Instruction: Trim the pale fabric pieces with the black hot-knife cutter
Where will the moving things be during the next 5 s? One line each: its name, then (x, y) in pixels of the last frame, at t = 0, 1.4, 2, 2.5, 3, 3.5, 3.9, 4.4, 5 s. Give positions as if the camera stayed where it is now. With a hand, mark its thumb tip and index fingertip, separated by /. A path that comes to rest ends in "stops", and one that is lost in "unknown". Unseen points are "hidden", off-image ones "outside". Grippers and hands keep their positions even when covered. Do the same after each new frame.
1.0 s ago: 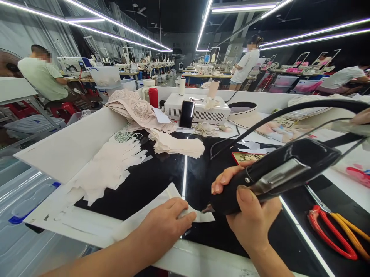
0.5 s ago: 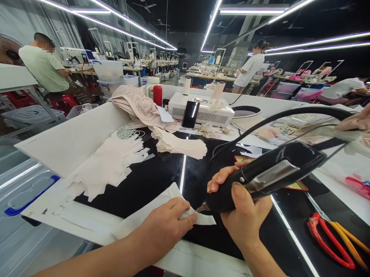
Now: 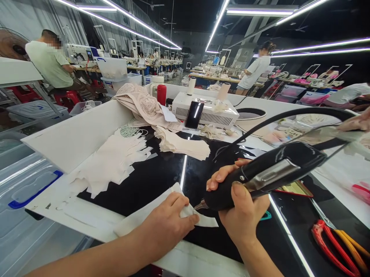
black hot-knife cutter: (264, 174) (280, 164) stops
pale fabric piece: (164, 205) (174, 201) (185, 140) (183, 146) stops
pale fabric piece: hidden hidden hidden hidden (118, 160) (120, 159) (119, 163) (153, 187) (162, 192)
left hand: (189, 218)/(197, 218) (189, 163)/(190, 167) (176, 124)/(175, 123) (163, 135)/(161, 133) (117, 142)/(114, 138) (116, 142)/(113, 137) (123, 143)/(126, 146) (155, 168)/(148, 177) (166, 181)/(161, 183)
right hand: (230, 178)/(237, 167) (181, 203)/(178, 196) (205, 136)/(203, 136) (198, 142)/(196, 139) (188, 151)/(185, 150) (178, 166)/(176, 165) (168, 168)/(169, 159) (157, 195)/(157, 197) (153, 220)/(163, 217)

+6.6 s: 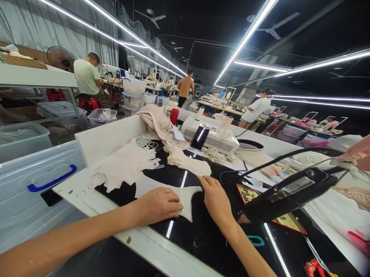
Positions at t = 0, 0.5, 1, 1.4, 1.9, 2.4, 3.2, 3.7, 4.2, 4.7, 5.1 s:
black hot-knife cutter: (288, 193) (288, 193) (281, 190) (276, 188) (269, 205) (252, 203) (254, 206) stops
left hand: (178, 216)/(182, 210) (177, 217)/(181, 214) (178, 226)/(182, 223) (185, 234)/(184, 230) (184, 226)/(185, 232) (184, 227)/(184, 234) (190, 229)/(188, 231) (188, 225)/(189, 231) (184, 234)/(188, 235) (184, 235)/(185, 238) (184, 236)/(185, 239)
right hand: (207, 189)/(193, 178) (212, 203)/(195, 194) unknown

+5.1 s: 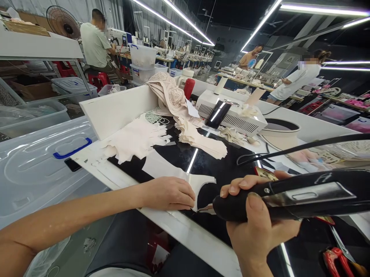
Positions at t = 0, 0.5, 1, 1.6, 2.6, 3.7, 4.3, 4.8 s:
black hot-knife cutter: (299, 198) (298, 196) (297, 196) (289, 194) (310, 174) (305, 169) (309, 174) (305, 175)
pale fabric piece: (176, 175) (175, 174) (176, 175) (175, 175) (165, 177) (163, 176) stops
left hand: (192, 209)/(193, 212) (190, 209)/(191, 212) (192, 210)/(193, 214) (192, 210)/(195, 211) (204, 205)/(212, 201) (200, 200)/(210, 193) (200, 199)/(210, 193) (202, 194)/(207, 193)
right hand: (245, 188)/(279, 173) (245, 185)/(277, 172) (243, 186)/(276, 172) (241, 184)/(270, 171) (267, 166)/(290, 162) (259, 164)/(280, 167) (262, 167)/(281, 168) (258, 169)/(280, 171)

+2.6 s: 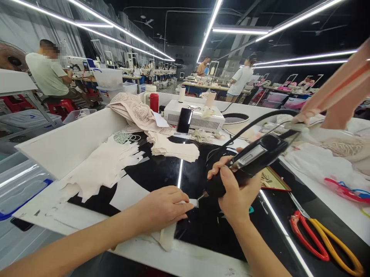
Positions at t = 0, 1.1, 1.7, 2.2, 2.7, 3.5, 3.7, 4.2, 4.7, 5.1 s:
black hot-knife cutter: (247, 162) (244, 158) (247, 162) (245, 164) (247, 168) (229, 161) (235, 162) (240, 163) (240, 165) (234, 167)
left hand: (186, 216)/(192, 209) (183, 211)/(190, 201) (183, 211)/(191, 201) (182, 205)/(188, 202) (175, 205)/(181, 204) stops
right hand: (218, 163)/(235, 155) (213, 163)/(229, 161) (216, 165)/(230, 162) (214, 168)/(229, 165) (216, 168)/(234, 158) (203, 164)/(220, 150) (208, 163)/(226, 151) (214, 164)/(232, 151) (213, 164)/(230, 153) (206, 170)/(222, 158)

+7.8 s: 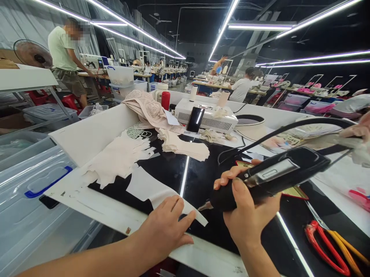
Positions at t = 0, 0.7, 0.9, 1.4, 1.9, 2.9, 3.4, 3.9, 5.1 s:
black hot-knife cutter: (267, 176) (241, 166) (234, 165) (230, 161) (226, 159) (268, 176) (273, 187) (266, 187) (266, 189)
pale fabric piece: (161, 193) (160, 192) (160, 192) (160, 193) (160, 193) (169, 196) (167, 192) (165, 192) (162, 196)
left hand: (191, 245)/(194, 211) (186, 246)/(192, 214) (185, 245)/(192, 214) (186, 242)/(191, 214) (189, 239)/(192, 214) (171, 199)/(178, 196) (175, 201)/(179, 194) (175, 201)/(175, 197) (186, 221)/(190, 219)
right hand: (230, 174)/(252, 164) (211, 168)/(227, 159) (207, 167)/(221, 161) (204, 164)/(218, 157) (200, 162)/(214, 153) (228, 177)/(247, 162) (232, 187)/(250, 172) (224, 189)/(244, 175) (225, 191)/(245, 176)

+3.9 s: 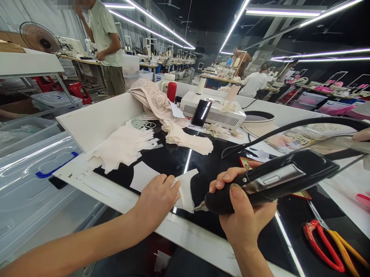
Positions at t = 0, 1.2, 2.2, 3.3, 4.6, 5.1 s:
black hot-knife cutter: (272, 180) (272, 181) (253, 168) (261, 171) (255, 172) (254, 172)
pale fabric piece: (166, 181) (163, 184) (164, 186) (172, 205) (174, 202) (174, 201)
left hand: (176, 191)/(176, 186) (185, 209)/(189, 207) (185, 209)/(190, 208) (178, 194)/(188, 197) (170, 212)/(183, 201) (168, 215)/(182, 202)
right hand: (227, 179)/(249, 167) (228, 181)/(250, 168) (220, 166)/(242, 153) (221, 171)/(242, 159) (213, 170)/(236, 163) (212, 172)/(234, 169)

